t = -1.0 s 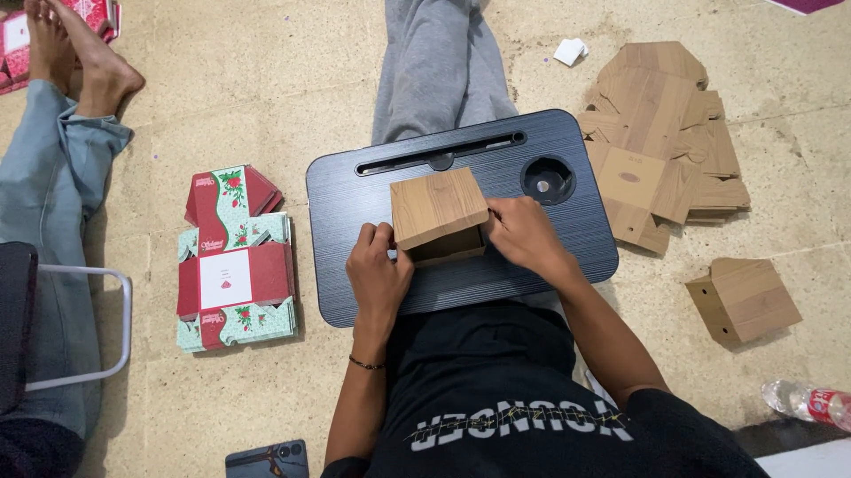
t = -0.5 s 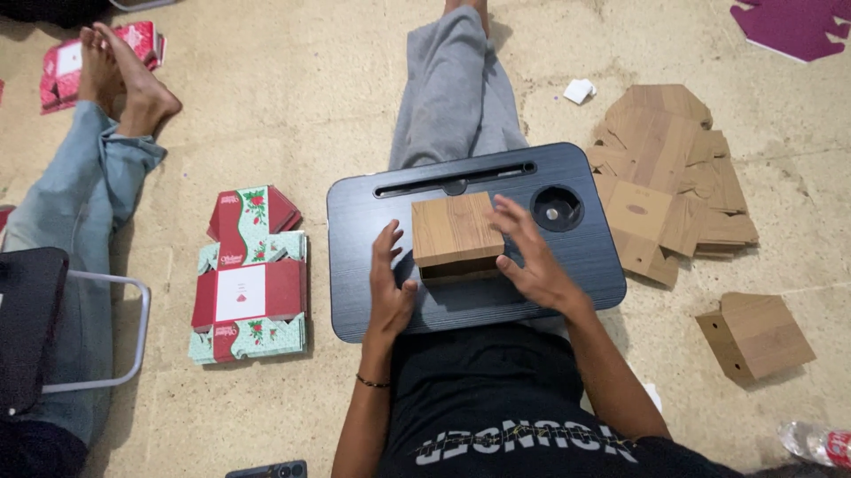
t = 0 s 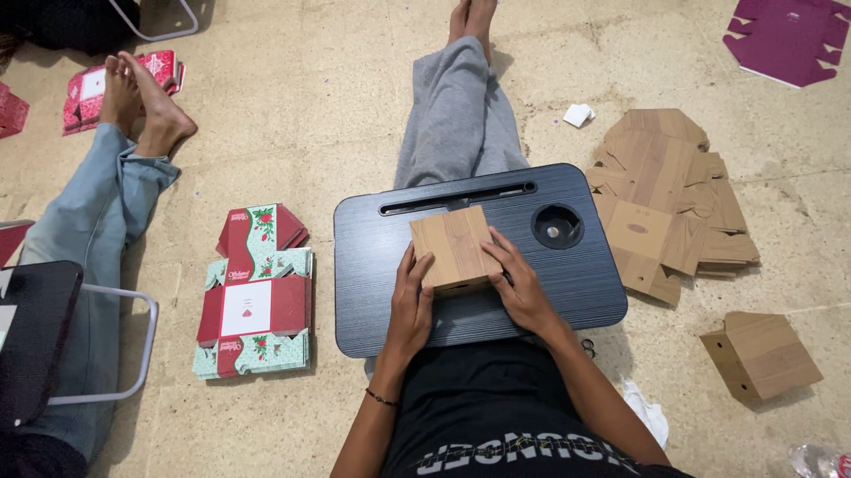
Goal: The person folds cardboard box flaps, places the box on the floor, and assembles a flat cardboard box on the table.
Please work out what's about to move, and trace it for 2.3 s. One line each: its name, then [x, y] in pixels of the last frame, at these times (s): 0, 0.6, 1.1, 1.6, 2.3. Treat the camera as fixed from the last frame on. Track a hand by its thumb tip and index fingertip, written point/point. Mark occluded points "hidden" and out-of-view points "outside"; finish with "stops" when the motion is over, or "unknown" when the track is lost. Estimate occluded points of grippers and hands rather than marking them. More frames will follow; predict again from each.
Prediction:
left hand: [426, 284]/[431, 253] [455, 315]/[423, 253] [453, 308]/[424, 254] [452, 304]/[419, 252] [444, 299]/[416, 251]
right hand: [490, 273]/[481, 241] [469, 302]/[476, 251] [475, 297]/[476, 255] [465, 294]/[486, 239] [485, 293]/[487, 245]

